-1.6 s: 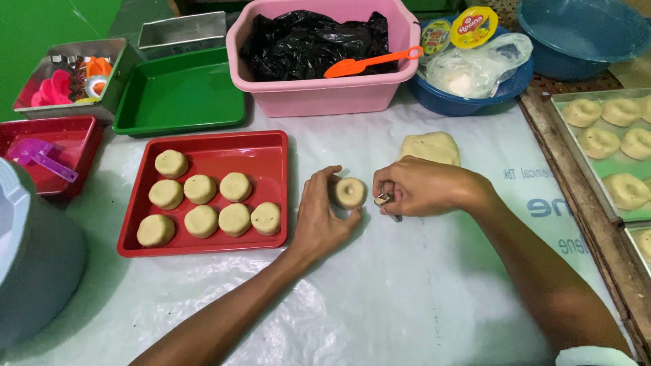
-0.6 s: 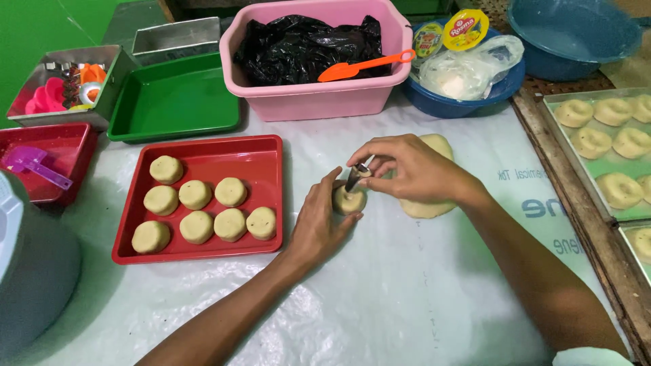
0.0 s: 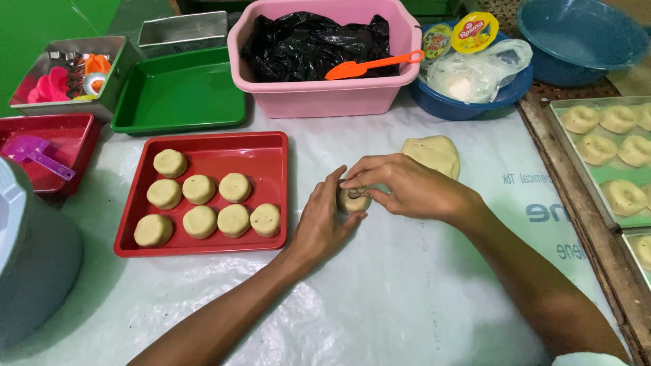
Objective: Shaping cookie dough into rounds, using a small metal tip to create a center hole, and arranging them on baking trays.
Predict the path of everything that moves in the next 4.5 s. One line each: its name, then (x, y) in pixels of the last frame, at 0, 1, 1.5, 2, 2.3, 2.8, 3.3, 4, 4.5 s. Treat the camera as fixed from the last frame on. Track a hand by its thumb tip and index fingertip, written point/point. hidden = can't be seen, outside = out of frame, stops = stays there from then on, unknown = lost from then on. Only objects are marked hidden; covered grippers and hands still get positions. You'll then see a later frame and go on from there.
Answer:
small metal piping tip: (355, 192) (355, 187) (354, 190) (353, 189) (360, 166) (376, 159) (389, 197) (377, 215) (377, 215)
left hand: (363, 216)/(342, 166) (363, 216)/(342, 166) (363, 215)/(341, 165) (362, 216)/(342, 166) (363, 215)/(345, 164) (366, 218)/(367, 170) (362, 216)/(363, 171) (350, 203)/(335, 179) (340, 205)/(321, 164)
right hand: (366, 199)/(345, 188) (359, 198)/(354, 184) (362, 198)/(347, 186) (350, 198)/(361, 185) (358, 178)/(368, 160) (373, 168)/(386, 148) (385, 189)/(401, 179) (365, 198)/(367, 191) (353, 204)/(355, 183)

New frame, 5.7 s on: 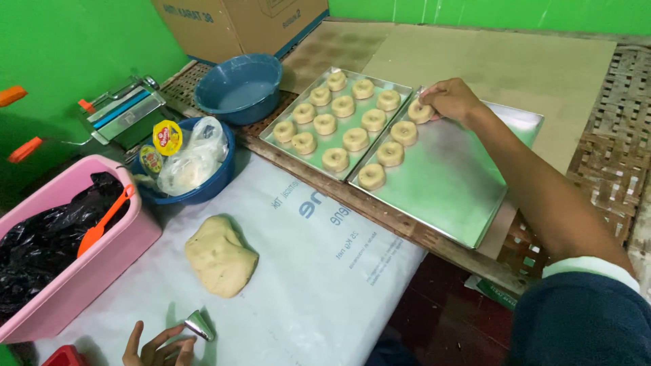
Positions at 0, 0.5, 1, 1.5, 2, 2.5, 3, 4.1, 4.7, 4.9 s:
pale dough round: outside outside outside outside outside outside outside outside (139, 327) (154, 341)
left hand: (186, 339)/(134, 329) (183, 342)/(135, 331) (183, 343)/(138, 321) outside/(136, 332) (181, 355)/(172, 335) (194, 350)/(168, 325) (190, 357)/(167, 335) outside/(144, 344) outside/(84, 362) (117, 363)/(84, 352)
right hand: (422, 100)/(421, 99) (432, 82)/(428, 82) (273, 193)/(257, 185) outside outside outside outside outside (83, 356)/(80, 352) (114, 357)/(103, 354)

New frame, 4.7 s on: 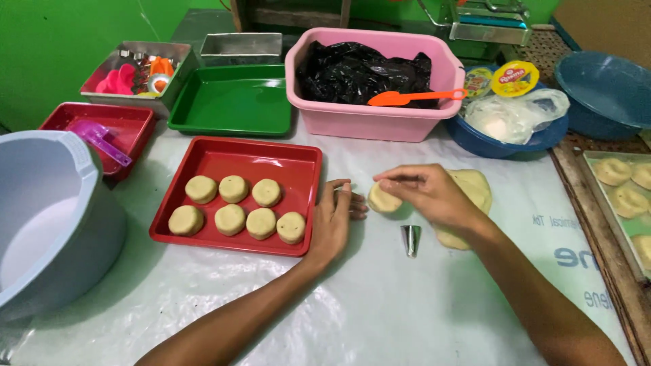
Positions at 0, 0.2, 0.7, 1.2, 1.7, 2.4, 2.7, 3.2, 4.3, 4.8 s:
small metal piping tip: (411, 239) (411, 239) (412, 236) (415, 234) (406, 218) (401, 217) (400, 222) (395, 226) (394, 229) (398, 233)
pale dough round: (384, 197) (376, 214) (378, 214) (378, 213) (378, 212) (387, 224) (386, 225) stops
left hand: (348, 188)/(351, 184) (384, 212)/(367, 181) (389, 228)/(377, 181) (390, 230)/(378, 183) (395, 233)/(378, 183) (405, 247)/(387, 183) (404, 246)/(388, 184) stops
right hand: (385, 188)/(375, 181) (386, 206)/(375, 195) (409, 239)/(419, 229) (405, 243)/(418, 236) (405, 226)/(407, 215) (406, 229)/(393, 205) (408, 229)/(393, 208) (412, 234)/(383, 215) (409, 235)/(381, 214) (404, 236)/(384, 217)

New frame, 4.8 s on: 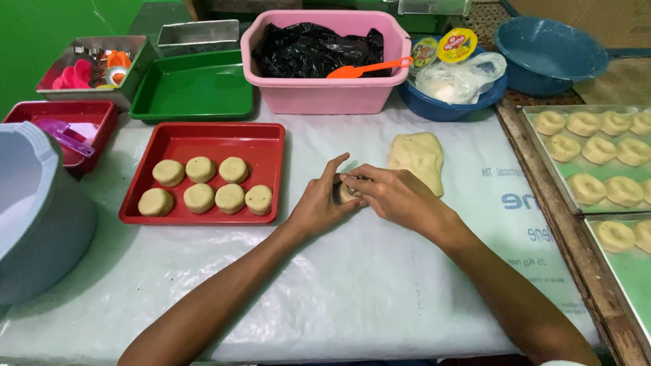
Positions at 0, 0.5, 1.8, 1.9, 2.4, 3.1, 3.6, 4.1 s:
small metal piping tip: (353, 187) (353, 183) (388, 212) (388, 212) hidden hidden hidden hidden
left hand: (364, 203)/(346, 153) (364, 204)/(347, 152) (336, 188)/(342, 150) stops
right hand: (364, 196)/(344, 180) (354, 190)/(352, 176) (375, 204)/(373, 188) (366, 206)/(360, 188) (355, 212)/(350, 191) stops

